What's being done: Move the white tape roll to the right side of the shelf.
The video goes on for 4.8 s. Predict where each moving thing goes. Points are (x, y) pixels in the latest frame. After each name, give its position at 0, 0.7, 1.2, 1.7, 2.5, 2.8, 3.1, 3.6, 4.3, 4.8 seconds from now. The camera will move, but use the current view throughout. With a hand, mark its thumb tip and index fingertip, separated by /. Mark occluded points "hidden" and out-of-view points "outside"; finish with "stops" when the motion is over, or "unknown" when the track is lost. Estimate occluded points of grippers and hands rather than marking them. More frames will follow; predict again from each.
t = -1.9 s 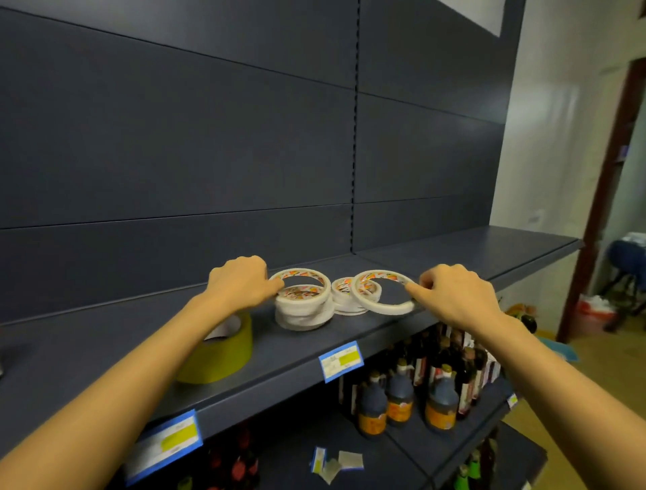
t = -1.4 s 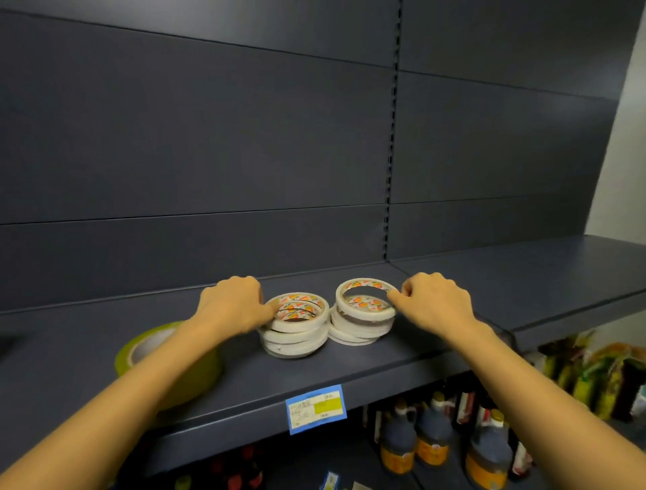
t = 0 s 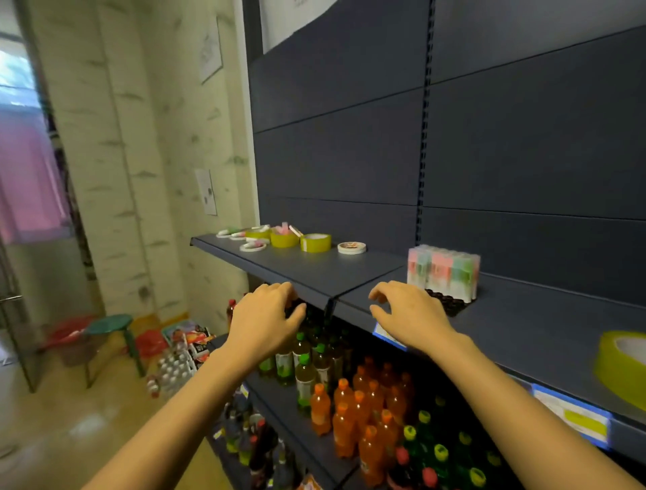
white tape roll: (351, 245) (351, 245) (348, 244) (355, 230) (357, 242) (376, 248) (441, 286) outside outside outside
white tape roll: (351, 252) (351, 252) (351, 252) (351, 252) (352, 252) (360, 238) (400, 256) (614, 324) outside outside
left hand: (307, 294)/(295, 293) (288, 258)/(283, 257) (302, 244)/(298, 246) (329, 237)/(322, 244) (343, 245)/(344, 246) (354, 234)/(343, 237) (394, 247)/(374, 252) (581, 299)/(544, 302) outside outside
right hand: (369, 295)/(367, 287) (336, 257)/(340, 258) (356, 240)/(368, 247) (367, 226)/(375, 234) (372, 238)/(381, 253) (397, 244)/(400, 264) (473, 282)/(484, 315) outside unknown

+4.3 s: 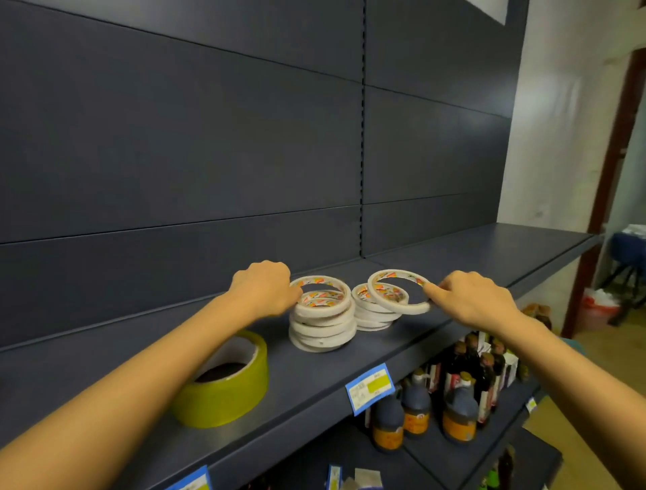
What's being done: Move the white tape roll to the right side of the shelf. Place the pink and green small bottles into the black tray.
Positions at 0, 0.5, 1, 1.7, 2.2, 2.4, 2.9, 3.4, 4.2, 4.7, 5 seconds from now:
white tape roll: (401, 291) (381, 294) stops
left hand: (299, 283)/(281, 297) (275, 269)/(256, 286) (79, 436)/(37, 431) unknown
right hand: (420, 276)/(438, 302) (383, 270)/(418, 280) (236, 342)/(219, 336) unknown

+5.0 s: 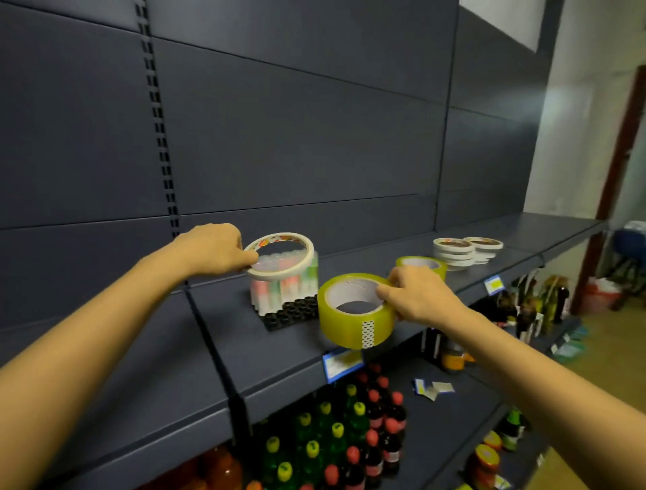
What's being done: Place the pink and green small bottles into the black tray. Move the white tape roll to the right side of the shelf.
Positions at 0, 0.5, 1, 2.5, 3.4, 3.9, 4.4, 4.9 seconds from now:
white tape roll: (279, 256) (362, 249) (403, 222) hidden hidden hidden hidden hidden
yellow tape roll with patterned tab: (356, 310) (391, 289) (384, 284) stops
left hand: (252, 256)/(229, 270) (335, 248)/(327, 265) (378, 221)/(369, 234) (389, 304)/(366, 314) outside outside outside outside
right hand: (374, 283)/(390, 296) (404, 269)/(428, 273) (411, 249)/(412, 249) (410, 277)/(395, 277) (41, 405)/(36, 402) outside outside outside

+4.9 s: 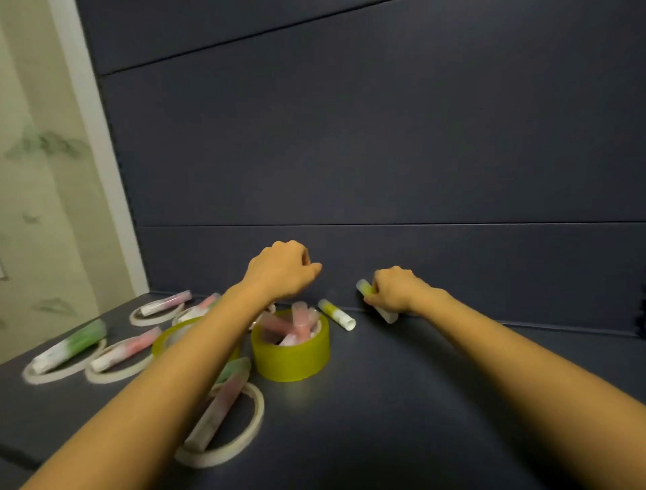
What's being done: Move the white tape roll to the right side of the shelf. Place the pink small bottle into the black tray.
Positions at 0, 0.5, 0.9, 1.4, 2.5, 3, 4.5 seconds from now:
small yellow bottle: (378, 301) (447, 306) (517, 313) outside outside outside hidden
small yellow bottle: (337, 314) (337, 317) (358, 272) outside outside outside hidden
left hand: (319, 261)/(303, 275) (345, 312)/(322, 316) (375, 262)/(355, 266) outside outside outside outside
right hand: (367, 292)/(380, 294) (430, 294)/(442, 271) (494, 298)/(521, 274) outside outside outside outside/(263, 466)

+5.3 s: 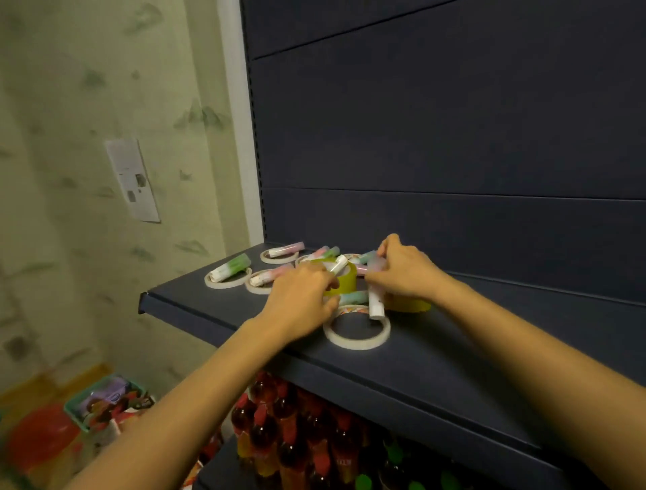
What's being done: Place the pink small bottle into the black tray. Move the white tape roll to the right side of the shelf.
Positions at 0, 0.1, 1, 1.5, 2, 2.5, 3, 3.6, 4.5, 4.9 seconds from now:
small pink bottle: (376, 288) (387, 279) (532, 327) hidden hidden hidden hidden hidden hidden hidden
small green bottle: (349, 298) (357, 296) (432, 267) outside hidden hidden outside outside hidden hidden
left hand: (343, 289)/(339, 277) (358, 289)/(352, 276) (446, 236)/(431, 243) outside unknown
right hand: (362, 266)/(378, 252) (372, 260)/(389, 248) (537, 303)/(567, 283) unknown

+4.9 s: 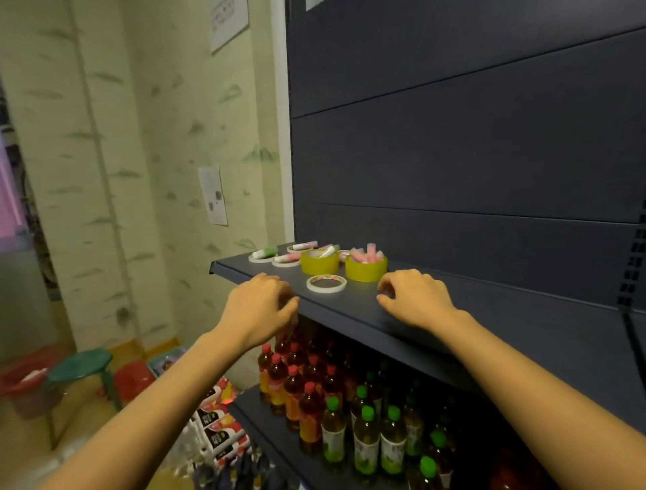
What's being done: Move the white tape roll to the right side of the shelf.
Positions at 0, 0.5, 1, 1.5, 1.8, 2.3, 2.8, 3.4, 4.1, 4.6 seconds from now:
small pink bottle: (371, 252) (371, 252) (370, 243) (397, 242) (418, 250) outside outside outside outside outside
small pink bottle: (358, 256) (358, 256) (358, 256) (355, 244) (372, 224) (524, 270) outside outside outside outside
left hand: (298, 292)/(289, 298) (310, 265)/(310, 266) (340, 244)/(342, 238) (355, 239)/(354, 238) (375, 216)/(378, 216) (531, 260)/(541, 251) outside outside outside (639, 295)/(633, 285)
right hand: (377, 289)/(376, 284) (364, 238)/(377, 237) (365, 232)/(372, 227) (394, 231)/(403, 226) (416, 238)/(429, 227) (641, 301)/outside outside outside outside outside

